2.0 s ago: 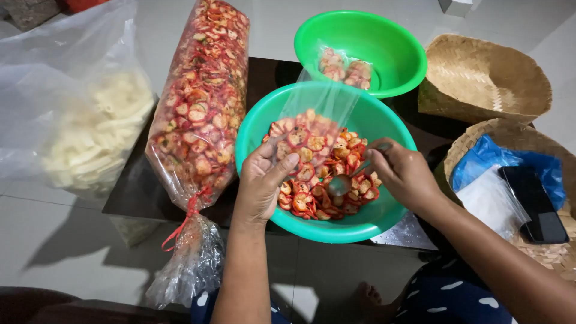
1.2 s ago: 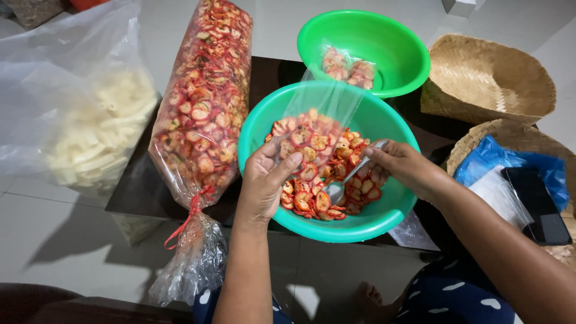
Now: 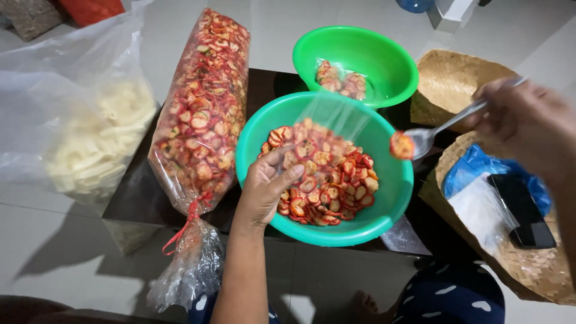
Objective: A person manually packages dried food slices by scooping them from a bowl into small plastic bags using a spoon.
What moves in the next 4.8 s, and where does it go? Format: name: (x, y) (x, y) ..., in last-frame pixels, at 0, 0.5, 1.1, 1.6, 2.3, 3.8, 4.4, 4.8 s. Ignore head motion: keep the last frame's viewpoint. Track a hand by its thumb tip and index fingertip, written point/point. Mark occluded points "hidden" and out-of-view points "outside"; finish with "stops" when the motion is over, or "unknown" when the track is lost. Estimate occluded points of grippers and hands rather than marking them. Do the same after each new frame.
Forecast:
metal spoon: (450, 121) (446, 81) (401, 101) (373, 112) (367, 92) (389, 167) (376, 167) (367, 169)
small clear plastic bag of slices: (322, 144) (334, 150) (330, 153) (328, 155) (321, 154) (303, 135) stops
red-edged dried slice: (402, 146) (389, 106) (359, 137) (335, 152) hidden hidden hidden hidden
left hand: (300, 168)/(296, 145) (310, 178)/(310, 155) (309, 178)/(310, 155) (306, 175)/(306, 154) (302, 170)/(305, 151) (290, 158)/(284, 136) stops
right hand: (491, 89)/(476, 102) (494, 41)/(480, 58) (430, 62)/(421, 91) (399, 74)/(389, 99) (398, 53)/(381, 84) (404, 141)/(399, 150) (397, 138)/(393, 159) (383, 142)/(377, 155)

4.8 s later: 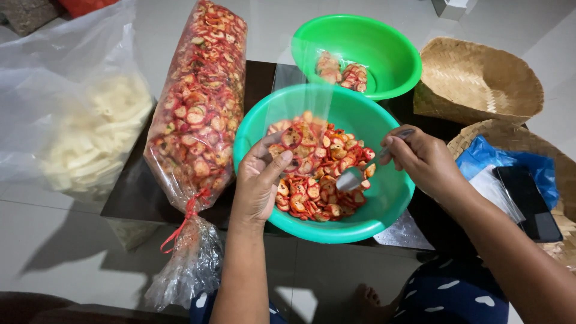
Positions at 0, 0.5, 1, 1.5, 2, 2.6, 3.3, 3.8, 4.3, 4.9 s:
metal spoon: (370, 164) (358, 178) (351, 179) (336, 175) (349, 166) (435, 87) (404, 90) (352, 86) (319, 74) (330, 67)
small clear plastic bag of slices: (302, 130) (303, 130) (304, 129) (302, 130) (291, 128) (304, 139) (307, 142) (305, 142) (296, 140) (295, 140)
red-edged dried slice: hidden hidden (318, 203) (300, 200) (312, 188) (377, 110) (351, 119) (305, 123) (286, 121) (284, 123)
left hand: (289, 153)/(284, 131) (288, 154)/(283, 131) (289, 153)/(284, 132) (286, 150)/(280, 131) (275, 146)/(272, 129) (279, 146)/(284, 128) (281, 149)/(286, 135) (276, 146)/(283, 131) stops
right hand: (386, 136)/(380, 149) (361, 166)/(360, 178) (367, 155)/(363, 173) (353, 154)/(346, 159) (373, 140)/(366, 151) (486, 47)/(468, 66) (439, 54)/(426, 74) (375, 42)/(369, 64) (326, 23)/(327, 52) (346, 12)/(346, 39)

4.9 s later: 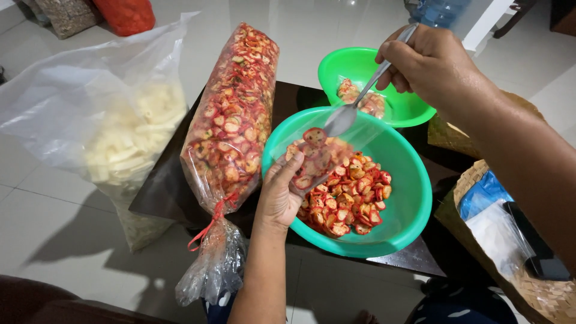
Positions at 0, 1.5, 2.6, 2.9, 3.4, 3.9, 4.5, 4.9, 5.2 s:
metal spoon: (364, 91) (389, 159) (363, 167) (383, 159) (383, 163) (386, 163) (371, 174) (363, 178) (365, 176)
small clear plastic bag of slices: (322, 153) (315, 145) stops
red-edged dried slice: (314, 137) (303, 143) stops
left hand: (303, 154)/(309, 142) (302, 154)/(299, 147) (307, 147)/(300, 144) (307, 145)/(302, 144) (313, 139)/(303, 147) (309, 147)/(302, 145) (316, 137)/(308, 149) (307, 148)/(300, 144) (311, 141)/(303, 146)
right hand: (384, 46)/(381, 69) (416, 141)/(406, 146) (368, 165)/(369, 162) (400, 146)/(400, 145) (401, 148)/(395, 148) (410, 148)/(403, 149) (389, 156)/(382, 159) (378, 158)/(372, 166) (387, 157)/(378, 166)

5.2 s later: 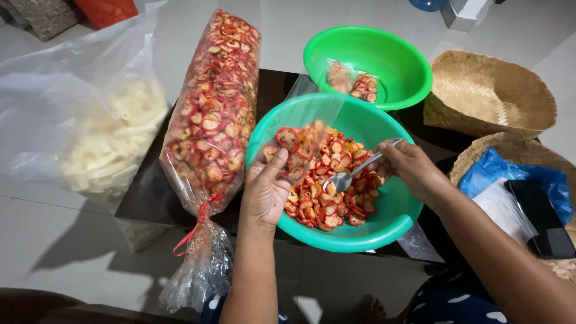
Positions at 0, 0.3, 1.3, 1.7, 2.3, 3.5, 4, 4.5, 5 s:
metal spoon: (359, 167) (370, 162) (395, 85) (359, 103) (359, 88) (392, 137) (388, 135) (387, 139) (379, 137)
small clear plastic bag of slices: (301, 140) (301, 140) (317, 149) (310, 149) (313, 151) (297, 139) stops
red-edged dried slice: (287, 138) (286, 139) (304, 142) (297, 141) (293, 145) hidden hidden hidden hidden
small dried slice: (331, 188) (338, 182) (348, 121) (322, 144) (311, 147) hidden hidden hidden hidden
left hand: (293, 138)/(285, 145) (291, 144)/(285, 136) (296, 157)/(296, 138) (293, 155)/(297, 139) (298, 160)/(296, 139) (289, 156)/(280, 143) stops
right hand: (382, 146)/(372, 156) (393, 139)/(386, 145) (434, 42)/(419, 61) (384, 59)/(377, 92) (386, 47)/(374, 76) (419, 114)/(413, 119) (407, 118)/(402, 119) (408, 118)/(403, 124) (396, 116)/(394, 122)

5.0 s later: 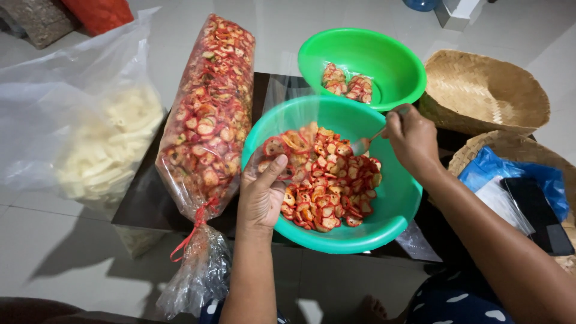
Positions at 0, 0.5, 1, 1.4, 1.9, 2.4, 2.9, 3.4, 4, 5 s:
metal spoon: (373, 137) (370, 133) (368, 134) (429, 89) (418, 69) (419, 79) (372, 103) (340, 94) (352, 71) (379, 157)
small clear plastic bag of slices: (292, 140) (292, 140) (292, 139) (302, 145) (317, 149) (319, 151) (320, 152) (308, 152) (299, 151) (285, 139)
red-edged dried slice: hidden (340, 149) (335, 146) (383, 108) (365, 97) (367, 112) (329, 141) (308, 137) (297, 134) (277, 132)
left hand: (284, 158)/(276, 144) (286, 159)/(277, 144) (285, 158)/(276, 143) (287, 161)/(277, 145) (295, 165)/(289, 145) (297, 167)/(287, 147) (297, 167)/(289, 147) (294, 162)/(272, 178) (287, 161)/(289, 145) (288, 158)/(276, 144)
right hand: (390, 115)/(388, 121) (391, 118)/(382, 124) (393, 116)/(386, 120) (469, 60)/(464, 75) (460, 31)/(448, 46) (457, 38)/(441, 62) (397, 60)/(390, 80) (353, 52)/(351, 77) (380, 21)/(371, 40) (408, 141)/(398, 141)

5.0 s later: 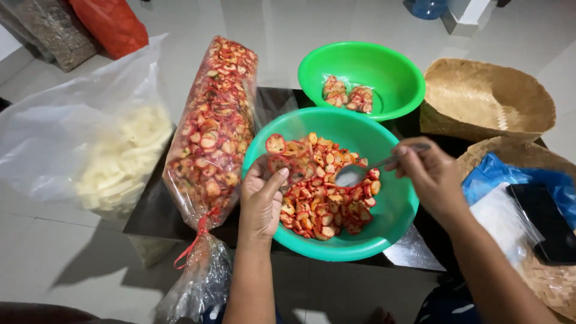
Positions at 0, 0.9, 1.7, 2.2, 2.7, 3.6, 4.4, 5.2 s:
metal spoon: (375, 166) (338, 182) (383, 168) (374, 179) (375, 180) (441, 110) (395, 152) (418, 108)
small clear plastic bag of slices: (284, 150) (269, 144) (290, 149) (295, 149) (297, 150) (346, 180) (349, 195) (336, 184)
red-edged dried slice: (275, 144) (261, 141) (280, 149) (285, 151) (287, 152) hidden hidden hidden
small orange dried slice: hidden hidden hidden (344, 191) (339, 194) (387, 138) (361, 198) (342, 191)
left hand: (287, 169)/(275, 156) (280, 150)/(271, 157) (293, 161)/(285, 153) (296, 164)/(287, 153) (295, 166)/(289, 152) (331, 207)/(336, 187) (334, 211)/(339, 196) (322, 204)/(331, 185)
right hand: (402, 149)/(394, 150) (357, 186)/(350, 179) (393, 158)/(394, 159) (393, 160)/(387, 178) (400, 159)/(392, 163) (485, 72)/(470, 93) (405, 116)/(430, 159) (455, 72)/(442, 94)

